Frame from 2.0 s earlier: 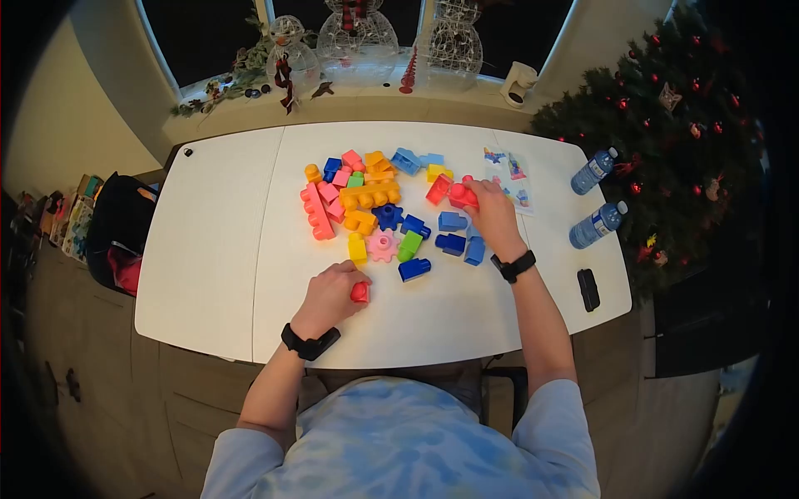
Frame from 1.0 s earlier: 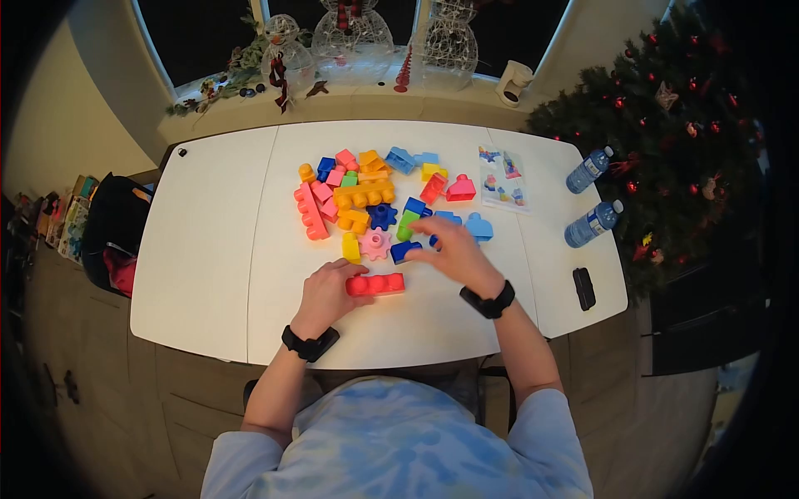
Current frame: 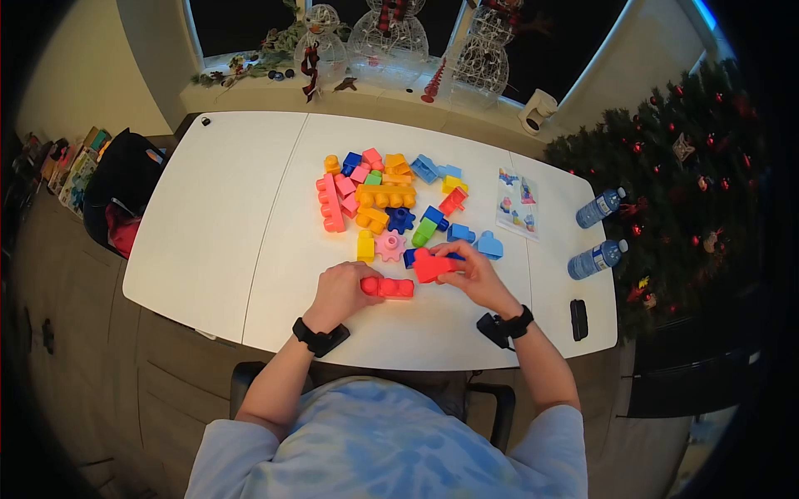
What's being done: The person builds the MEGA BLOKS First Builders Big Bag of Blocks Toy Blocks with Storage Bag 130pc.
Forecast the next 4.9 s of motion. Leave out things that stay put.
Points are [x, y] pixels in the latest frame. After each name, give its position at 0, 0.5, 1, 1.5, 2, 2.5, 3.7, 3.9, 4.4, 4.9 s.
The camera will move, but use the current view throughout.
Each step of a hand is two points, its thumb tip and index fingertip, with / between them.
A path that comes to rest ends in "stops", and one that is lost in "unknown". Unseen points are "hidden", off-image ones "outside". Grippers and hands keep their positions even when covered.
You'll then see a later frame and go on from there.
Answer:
red sloped block: [370, 286] [369, 286] [370, 288] [372, 291] [360, 293] [360, 293] hidden hidden [353, 298] [353, 298]
red sloped block: [432, 266] [430, 284] [425, 292] [419, 292] [431, 295] [431, 295] hidden hidden hidden hidden
long pink four-stud block: [330, 203] [330, 203] [330, 203] [330, 203] [332, 203] [317, 203] [399, 292] stops
left hand: [380, 298]/[376, 279] [379, 299]/[374, 277] [378, 300]/[375, 280] [384, 307]/[380, 274] [343, 209]/[315, 196] [313, 225]/[299, 212] [383, 299]/[385, 280] [390, 289]/[395, 261] [384, 205]/[383, 179] [377, 200]/[373, 179]
right hand: [440, 273]/[440, 251] [430, 295]/[425, 275] [418, 303]/[412, 275] [405, 304]/[400, 268] [431, 274]/[433, 250] [445, 275]/[446, 261] [418, 297]/[417, 281] stops

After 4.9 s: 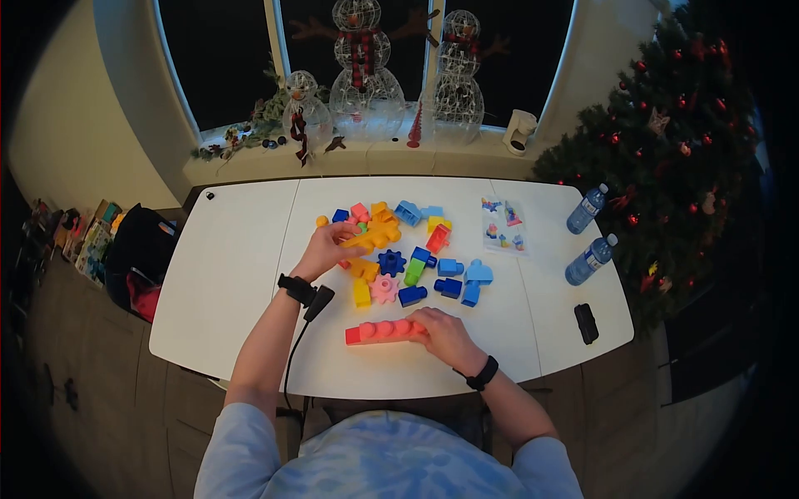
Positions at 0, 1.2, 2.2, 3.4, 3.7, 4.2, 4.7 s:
long orange four-stud block: [371, 237] [383, 324] stops
small pink block: [344, 257] [344, 257] [344, 257] [343, 255] [334, 264] [360, 319] [361, 322]
left hand: [363, 249]/[358, 231] [365, 354]/[365, 317] [362, 348]/[365, 315] [343, 263]/[341, 254] [336, 267]/[330, 254] [355, 328]/[357, 305] [365, 346]/[362, 311]

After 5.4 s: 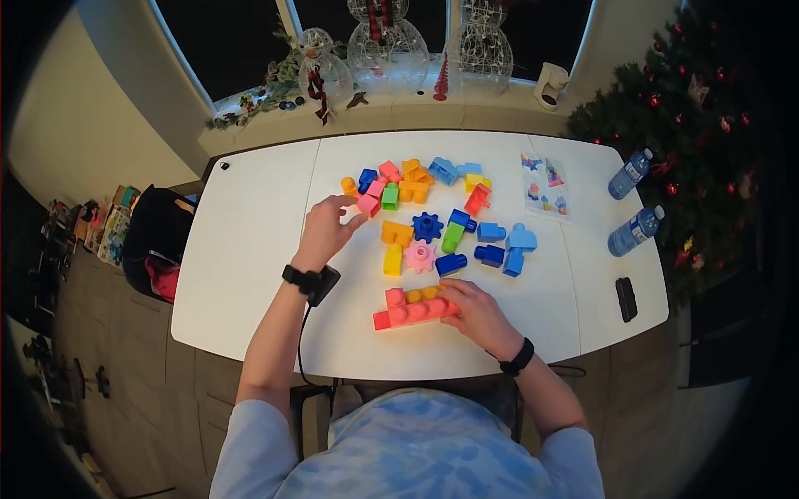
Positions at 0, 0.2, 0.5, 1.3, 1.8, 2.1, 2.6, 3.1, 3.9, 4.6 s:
small pink block: [368, 205] [371, 206] [368, 220] [411, 289] [413, 291] [411, 286] [413, 294] stops
small pink block: [377, 188] [377, 188] [377, 188] [377, 188] [377, 188] [377, 188] [377, 188] [377, 188] [377, 188] [372, 216]
left hand: [369, 222]/[358, 196] [374, 202]/[359, 197] [373, 217]/[360, 209] [423, 306]/[429, 271] [424, 322]/[429, 271] [423, 296]/[423, 267] [418, 322]/[423, 283] [416, 321]/[420, 282] [372, 185]/[376, 171] [376, 228]/[369, 204]

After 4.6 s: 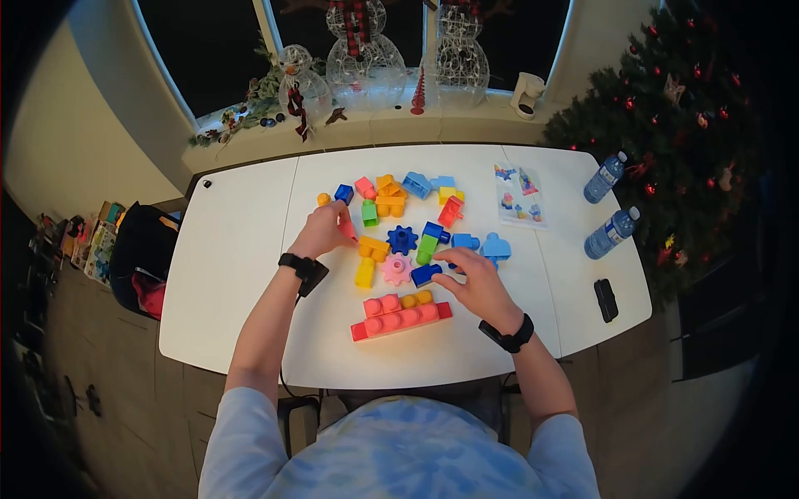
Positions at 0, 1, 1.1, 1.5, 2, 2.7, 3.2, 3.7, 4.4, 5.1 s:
long pink four-stud block: [401, 321] [400, 319] [400, 320] [400, 320] [398, 321] [395, 321] [396, 322] [396, 322] [394, 325] [382, 326]
small pink block: [348, 231] [406, 299] [406, 300] [406, 300] [403, 302] [399, 302] stops
small pink block: [366, 188] [366, 188] [366, 188] [366, 188] [366, 188] [365, 183] [421, 297] [424, 299] [422, 302] hidden
orange two-stud block: [373, 248] [373, 248] [373, 248] [373, 248] [373, 248] [373, 248] [373, 248] [373, 248] [364, 248] [385, 312]
left hand: [353, 243]/[345, 220] [390, 332]/[381, 290] [390, 334]/[381, 292] [390, 332]/[382, 294] [383, 333]/[378, 293] [381, 334]/[375, 296] stops
right hand: [436, 275]/[439, 255] [407, 297]/[401, 282] [407, 297]/[402, 285] [406, 298]/[401, 286] [387, 187]/[389, 175] [365, 187]/[364, 169] [420, 302]/[413, 283] [419, 300]/[418, 290] [372, 249]/[357, 248] [383, 334]/[375, 292]

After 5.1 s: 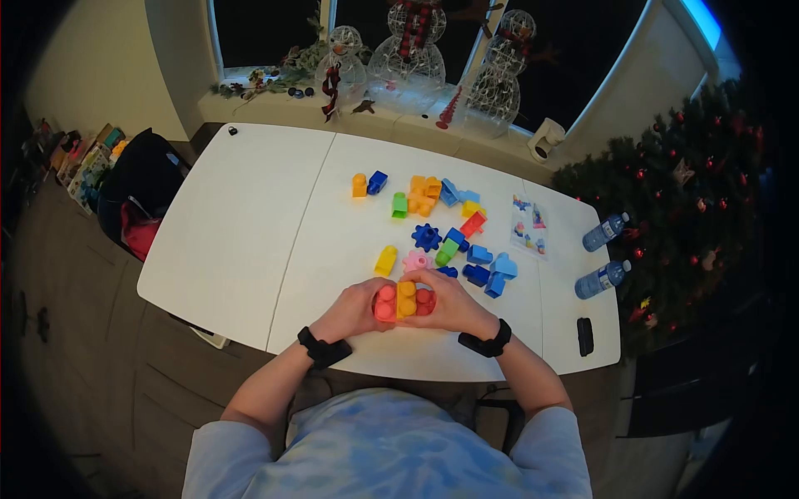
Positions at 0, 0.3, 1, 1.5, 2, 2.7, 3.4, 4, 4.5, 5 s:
orange two-stud block: [421, 205] [421, 205] [421, 205] [419, 210] [432, 233] [430, 235] [423, 304] stops
orange two-stud block: [432, 188] [432, 188] [432, 188] [432, 188] [432, 188] [432, 188] [432, 188] [432, 188] [454, 228] hidden
small orange block: [417, 185] [417, 185] [417, 185] [417, 185] [417, 185] [417, 185] [417, 185] [417, 185] [417, 185] [420, 220]
right hand: [405, 319]/[405, 278] [403, 320]/[404, 281] [438, 212]/[432, 187] [420, 220]/[409, 188] [433, 224]/[423, 209] [434, 244]/[425, 221] [419, 322]/[420, 281] unknown

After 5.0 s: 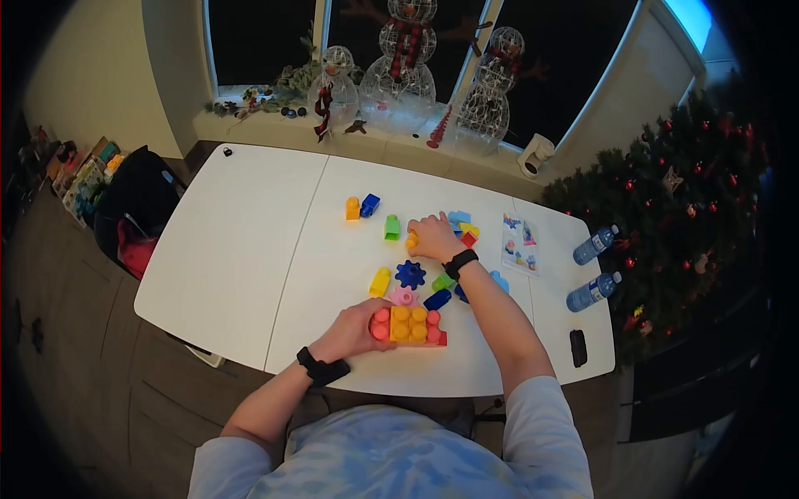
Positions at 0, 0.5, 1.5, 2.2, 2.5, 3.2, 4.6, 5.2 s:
orange two-stud block: hidden hidden [447, 248] [445, 246] [429, 239] hidden [437, 256] [437, 256]
small orange block: [412, 241] [409, 245] [382, 312] stops
small orange block: [352, 208] [352, 208] [352, 208] [352, 208] [352, 208] [349, 211] [436, 315] [438, 315]
right hand: [412, 246]/[413, 231] [406, 252]/[404, 231] [381, 315]/[376, 305] [445, 245]/[448, 230] [426, 243]/[427, 230] [353, 215]/[347, 195] [437, 323]/[434, 305] [439, 316]/[434, 295]

